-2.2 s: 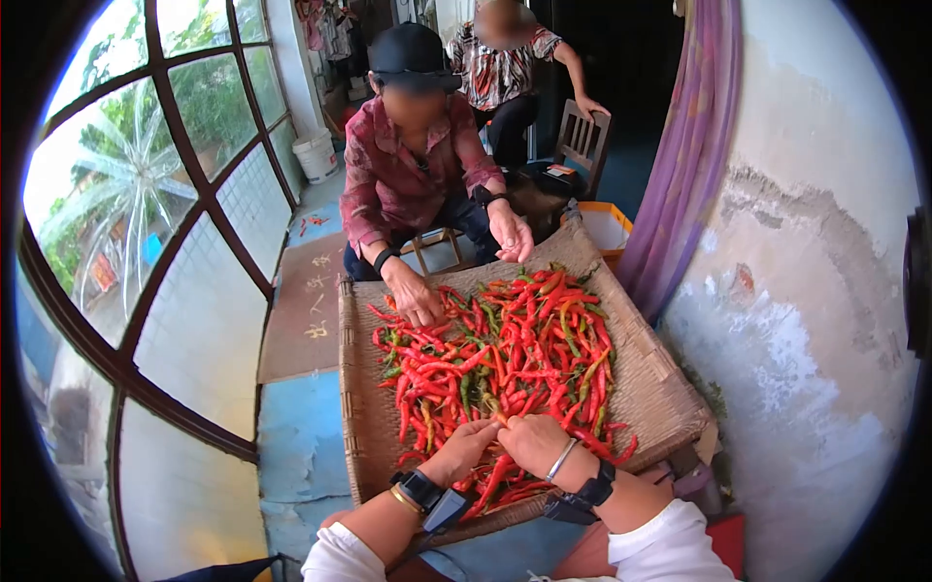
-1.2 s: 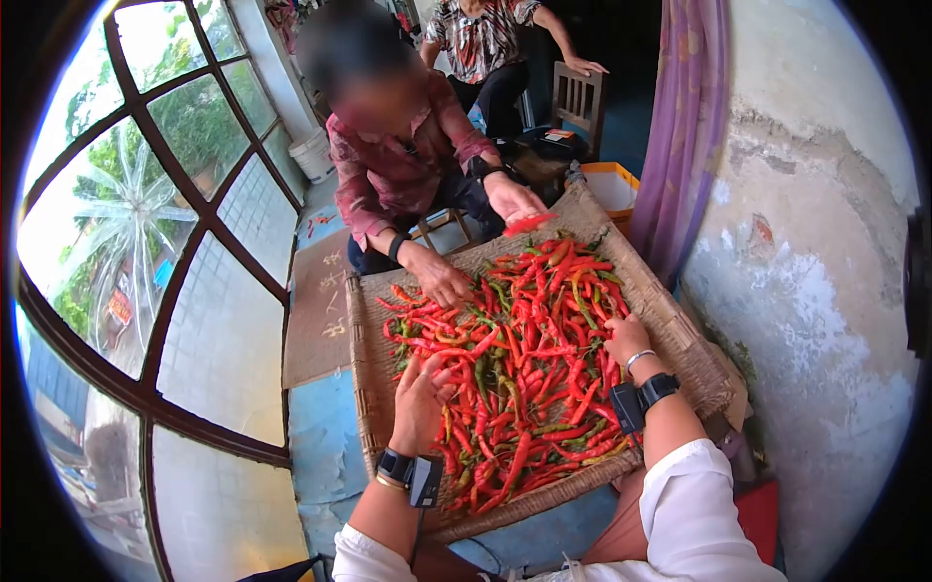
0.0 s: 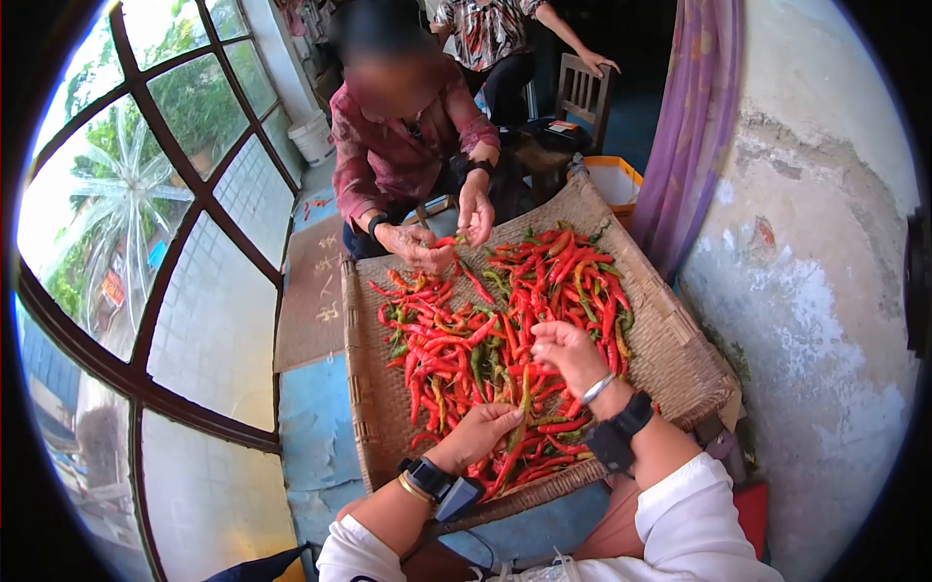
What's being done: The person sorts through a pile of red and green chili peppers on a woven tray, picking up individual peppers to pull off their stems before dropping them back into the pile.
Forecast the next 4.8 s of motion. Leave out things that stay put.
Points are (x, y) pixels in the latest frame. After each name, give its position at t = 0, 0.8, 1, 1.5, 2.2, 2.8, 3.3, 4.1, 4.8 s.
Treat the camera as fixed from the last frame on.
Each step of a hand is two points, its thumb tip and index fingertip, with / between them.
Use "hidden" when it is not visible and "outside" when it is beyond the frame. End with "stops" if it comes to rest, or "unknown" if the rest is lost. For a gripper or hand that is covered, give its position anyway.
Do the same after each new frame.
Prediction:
yellow-green chili pepper: (526, 393) (478, 363) stops
small red chili pepper: hidden hidden hidden hidden (567, 342) (519, 405) (476, 384) hidden hidden
left hand: (520, 411)/(524, 427) (495, 393)/(500, 383) (509, 400)/(512, 385) (500, 395)/(511, 401) (499, 438)/(501, 414) (502, 400)/(512, 393) (464, 376)/(463, 351) (515, 414)/(520, 421) (499, 431)/(500, 422)
right hand: (538, 347)/(532, 332) (572, 363)/(572, 360) (552, 370)/(551, 365) (543, 362)/(536, 361) (571, 372)/(571, 371) (514, 414)/(522, 404) (530, 383)/(536, 389) (536, 365)/(527, 369) (532, 436)/(513, 431)

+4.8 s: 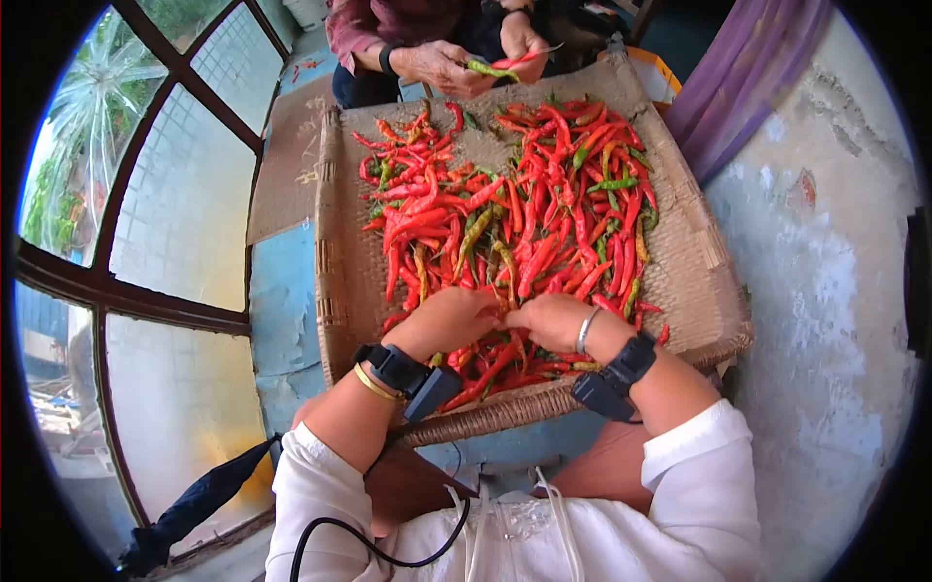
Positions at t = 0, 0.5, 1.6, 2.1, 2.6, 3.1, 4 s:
left hand: (492, 325)/(494, 312) (524, 344)/(521, 345) (501, 277)/(500, 261) (521, 317)/(519, 328) (475, 249)/(488, 245) (413, 213)/(425, 207) (523, 302)/(526, 302)
right hand: (529, 335)/(507, 325) (521, 332)/(515, 329) (531, 265)/(541, 267) (536, 250)/(529, 260) (545, 234)/(538, 242) (583, 214)/(583, 211) (506, 275)/(497, 264)

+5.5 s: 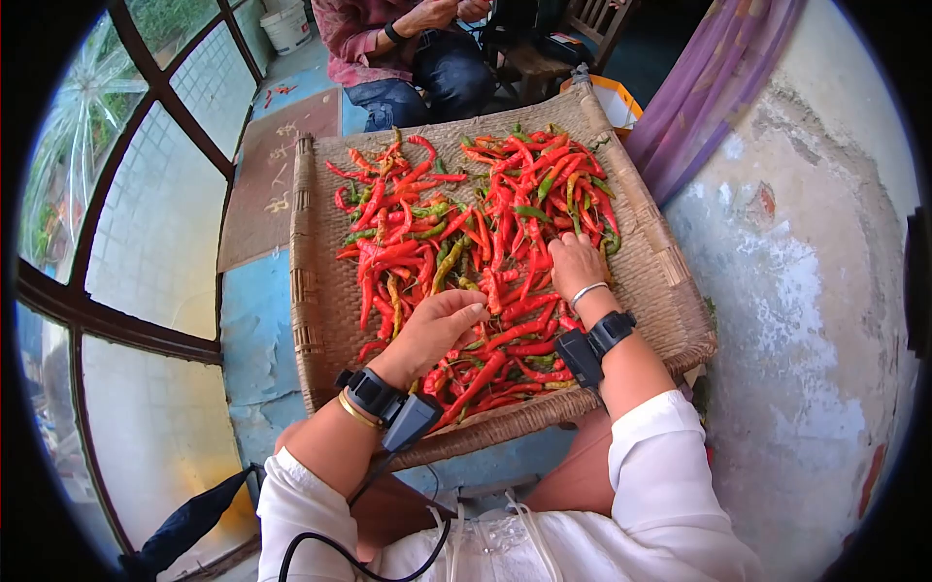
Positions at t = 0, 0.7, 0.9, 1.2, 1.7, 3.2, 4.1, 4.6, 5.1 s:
red chili pepper: (492, 294) (386, 241) (374, 242) (374, 242) hidden hidden hidden hidden hidden
left hand: (478, 304)/(487, 301) (374, 244)/(388, 246) (433, 267)/(444, 266) (469, 296)/(475, 293) (391, 245)/(404, 243) (456, 279)/(469, 294) (163, 572)/outside (173, 578)/outside (169, 570)/outside
right hand: (558, 258)/(557, 248) (488, 308)/(494, 297) (488, 312)/(490, 303) (483, 297)/(477, 296) (535, 310)/(528, 300) (500, 295)/(486, 280) (550, 234)/(548, 230) (538, 181)/(546, 158) (542, 216)/(542, 192)

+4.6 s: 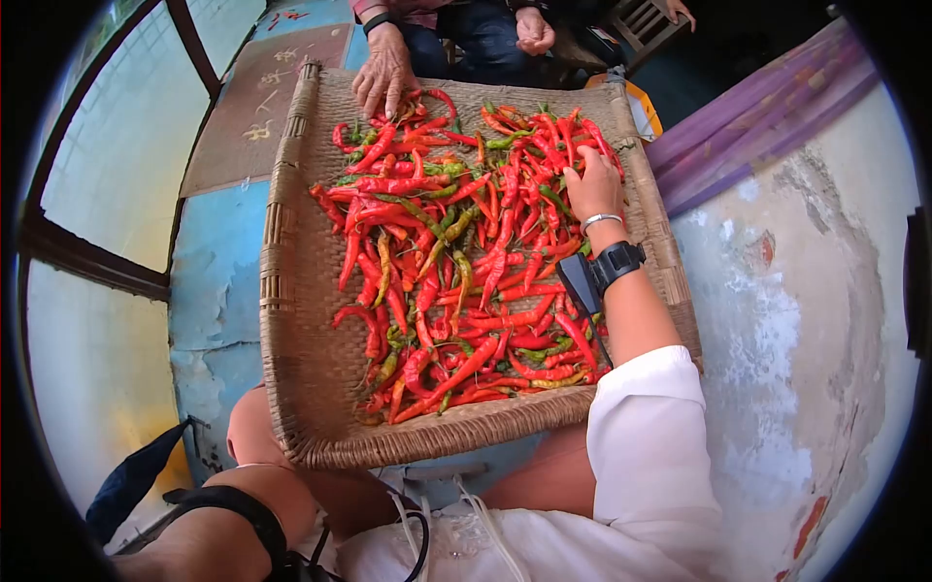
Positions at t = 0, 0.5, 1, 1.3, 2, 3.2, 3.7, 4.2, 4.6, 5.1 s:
thick red chili pepper: hidden hidden hidden hidden hidden hidden (500, 291) (432, 243) (416, 239) (399, 221)
right hand: (568, 168)/(583, 147) (564, 206)/(569, 181) (559, 317)/(556, 294) (536, 282)/(536, 249) (512, 291)/(505, 268) (544, 293)/(536, 271) (517, 311)/(516, 296) (504, 281)/(563, 189) (420, 363)/(436, 266) (589, 251)/(610, 220)

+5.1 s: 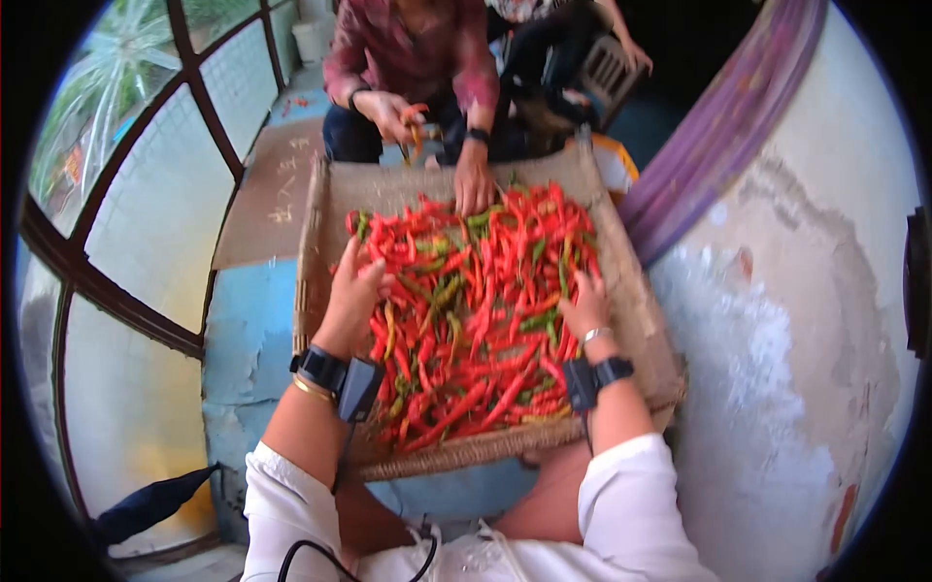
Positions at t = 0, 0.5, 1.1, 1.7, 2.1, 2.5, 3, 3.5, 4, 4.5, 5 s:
yellowish chili pepper: hidden (573, 298) (500, 321) hidden hidden hidden hidden hidden hidden hidden hidden
long red chili pepper: hidden hidden hidden (537, 315) (534, 327) (483, 341) hidden hidden hidden hidden hidden
left hand: (376, 258)/(372, 240) (441, 301)/(447, 294) (481, 349)/(482, 348) (435, 281)/(441, 271) (476, 342)/(479, 343) (481, 340)/(486, 355) (462, 315)/(471, 314) (469, 331)/(471, 323) (475, 340)/(480, 352) (473, 342)/(475, 340) (475, 356)/(473, 348)
right hand: (562, 300)/(578, 270) (565, 309)/(581, 287) (501, 317)/(499, 294) (555, 319)/(558, 304) (549, 326)/(549, 321) (503, 345)/(497, 340) (487, 399)/(477, 387) (515, 350)/(520, 346) (477, 354)/(482, 366) (507, 320)/(508, 313) (511, 358)/(511, 353)

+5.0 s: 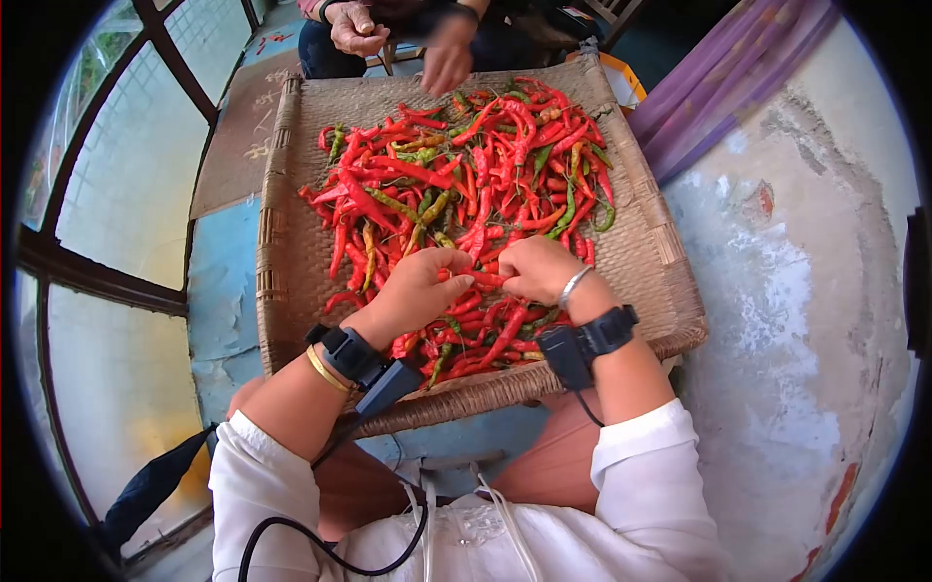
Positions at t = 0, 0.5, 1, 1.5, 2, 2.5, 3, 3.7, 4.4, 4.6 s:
orange-red chili pepper: (481, 278) (463, 206) (395, 151) (395, 151) hidden hidden hidden hidden hidden hidden
long red chili pepper: (505, 335) (505, 335) (504, 342) (499, 288) (434, 140) hidden hidden hidden hidden hidden
small greenish chili pepper: hidden hidden hidden hidden hidden hidden hidden (446, 234) (452, 259) hidden
left hand: (469, 281)/(467, 272) (453, 241)/(452, 248) (466, 261)/(471, 255) (483, 301)/(487, 296) (406, 186)/(412, 165) (467, 317)/(472, 297) (466, 318)/(465, 300) (432, 223)/(435, 216) (433, 217)/(447, 216) (449, 236)/(459, 234)
right hand: (512, 283)/(511, 278) (530, 249)/(532, 248) (522, 327)/(518, 312) (517, 287)/(512, 276) (521, 240)/(517, 214) (488, 316)/(471, 288) (481, 295)/(484, 291) (518, 209)/(518, 210) (543, 213)/(541, 209) (557, 244)/(558, 242)

